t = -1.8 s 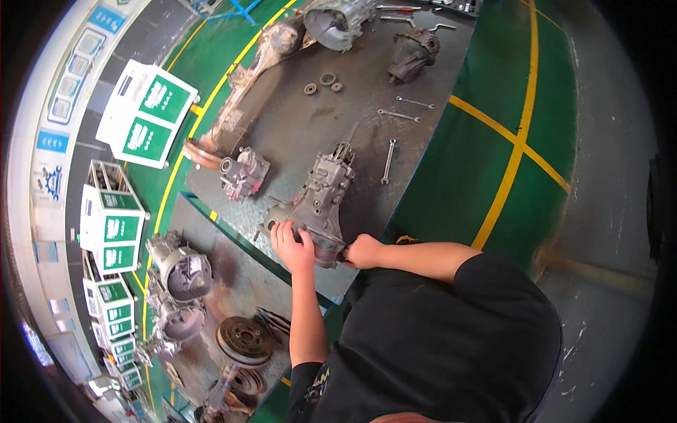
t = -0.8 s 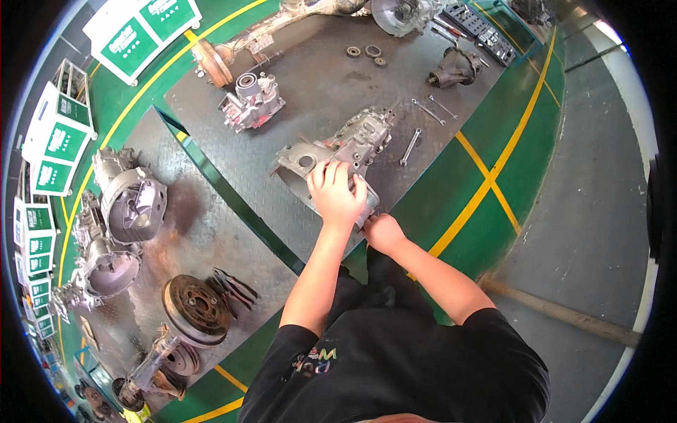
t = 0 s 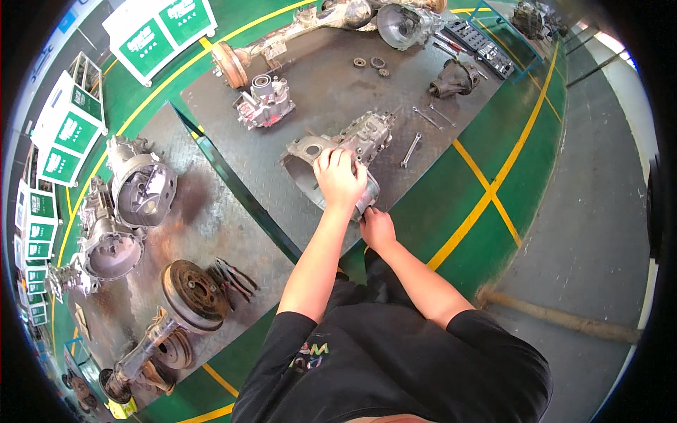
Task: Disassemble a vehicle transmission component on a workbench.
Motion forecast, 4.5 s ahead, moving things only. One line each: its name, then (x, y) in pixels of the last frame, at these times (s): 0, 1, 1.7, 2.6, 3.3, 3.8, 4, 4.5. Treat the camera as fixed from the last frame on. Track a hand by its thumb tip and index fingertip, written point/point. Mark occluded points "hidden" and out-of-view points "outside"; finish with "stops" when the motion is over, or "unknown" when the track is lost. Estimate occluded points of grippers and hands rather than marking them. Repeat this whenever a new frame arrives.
large silver combination wrench: (411, 150) (411, 150) (411, 150) (409, 152) (402, 233) (383, 232) (381, 234) (380, 197)
left hand: (357, 163)/(351, 154) (355, 163)/(351, 155) (353, 163)/(348, 156) (328, 179)/(330, 168) (346, 167)/(344, 161) (350, 162)/(348, 158) stops
right hand: (364, 218)/(368, 215) (360, 219)/(365, 215) (361, 220)/(365, 215) (396, 164)/(399, 169) (410, 244)/(409, 251) (387, 240)/(389, 242) (383, 242)/(386, 245) (385, 195)/(390, 187)

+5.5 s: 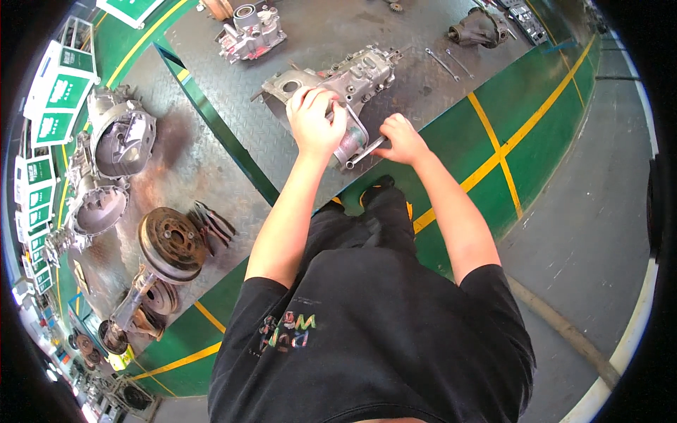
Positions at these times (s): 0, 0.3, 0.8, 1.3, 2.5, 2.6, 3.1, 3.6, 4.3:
large silver combination wrench: (372, 147) (381, 167) (368, 190) (357, 198) (370, 144) (372, 145) (378, 172) (349, 200) (330, 193)
right hand: (377, 154)/(384, 136) (384, 173)/(398, 171) (374, 197)/(376, 203) (359, 202)/(360, 215) (377, 147)/(380, 133) (376, 152)/(381, 136) (381, 179)/(389, 179) (343, 200)/(341, 207) (331, 188)/(321, 198)

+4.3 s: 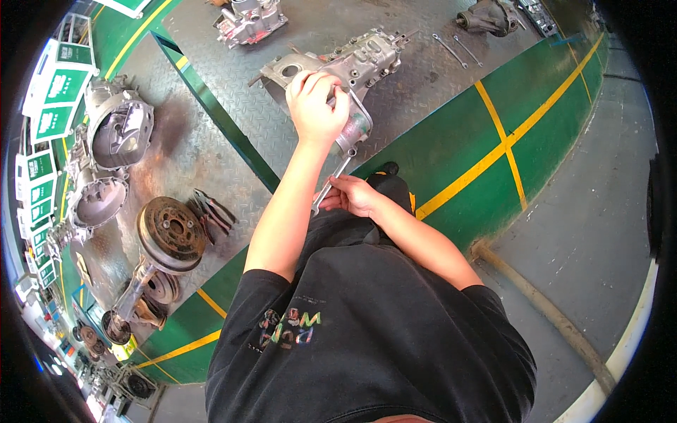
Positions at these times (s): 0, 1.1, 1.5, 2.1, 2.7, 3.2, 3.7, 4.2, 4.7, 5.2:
large silver combination wrench: (331, 182) (379, 145) (369, 131) (375, 133) (346, 183) (334, 180) (358, 176) (365, 126) (380, 150) (350, 185)
right hand: (333, 175)/(323, 186) (382, 146)/(395, 143) (372, 138)/(381, 125) (376, 138)/(386, 131) (342, 186)/(339, 187) (334, 176)/(328, 184) (356, 176)/(360, 187) (369, 129)/(374, 116) (381, 154)/(388, 155) (347, 186)/(349, 194)

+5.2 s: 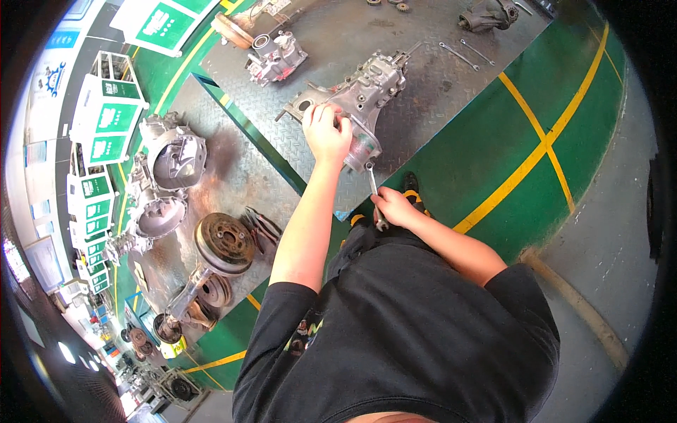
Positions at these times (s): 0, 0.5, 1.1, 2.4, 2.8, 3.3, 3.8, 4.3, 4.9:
large silver combination wrench: (376, 197) (374, 197) (382, 145) (371, 200) (365, 196) (365, 198) (394, 153) (396, 152) (383, 193)
right hand: (372, 198)/(376, 204) (369, 196)/(373, 209) (386, 142)/(391, 133) (367, 202)/(368, 207) (361, 198)/(358, 203) (361, 197)/(359, 203) (400, 153)/(407, 146) (403, 153)/(409, 146) (379, 195)/(382, 199)

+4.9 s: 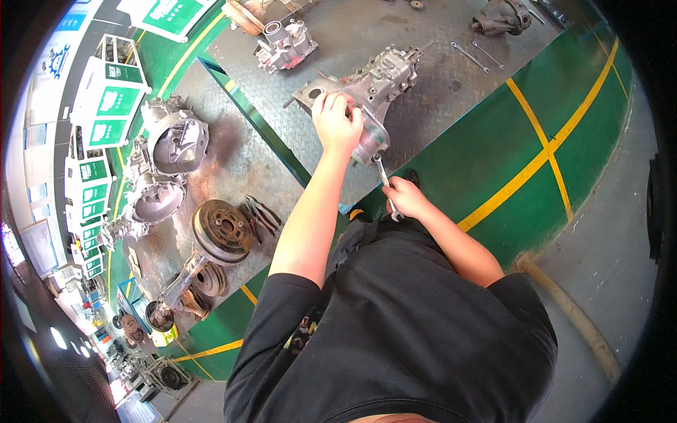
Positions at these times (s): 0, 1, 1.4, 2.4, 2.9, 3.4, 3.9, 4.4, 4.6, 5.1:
large silver combination wrench: (387, 188) (400, 143) (402, 141) (373, 189) (386, 190) (400, 142) (397, 143) (413, 137) (439, 117) (454, 97)
right hand: (383, 189)/(386, 194) (405, 148)/(413, 139) (402, 146)/(408, 134) (371, 188)/(367, 194) (383, 188)/(383, 200) (404, 147)/(407, 138) (400, 149)/(405, 139) (415, 140)/(418, 135) (444, 122)/(445, 121) (431, 108)/(436, 105)

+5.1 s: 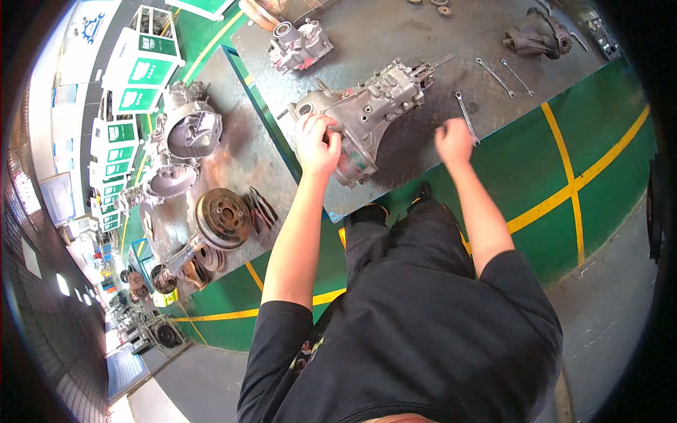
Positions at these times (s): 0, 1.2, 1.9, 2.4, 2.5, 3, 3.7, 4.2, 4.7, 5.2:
left hand: (333, 132)/(333, 125) (352, 120)/(346, 116) (359, 119)/(352, 113) (360, 119)/(353, 112) (362, 120)/(354, 112) (353, 122)/(348, 115) stops
right hand: (440, 129)/(447, 126) (376, 170)/(381, 164) (383, 169)/(388, 163) (379, 170)/(386, 164) (379, 170)/(385, 165) stops

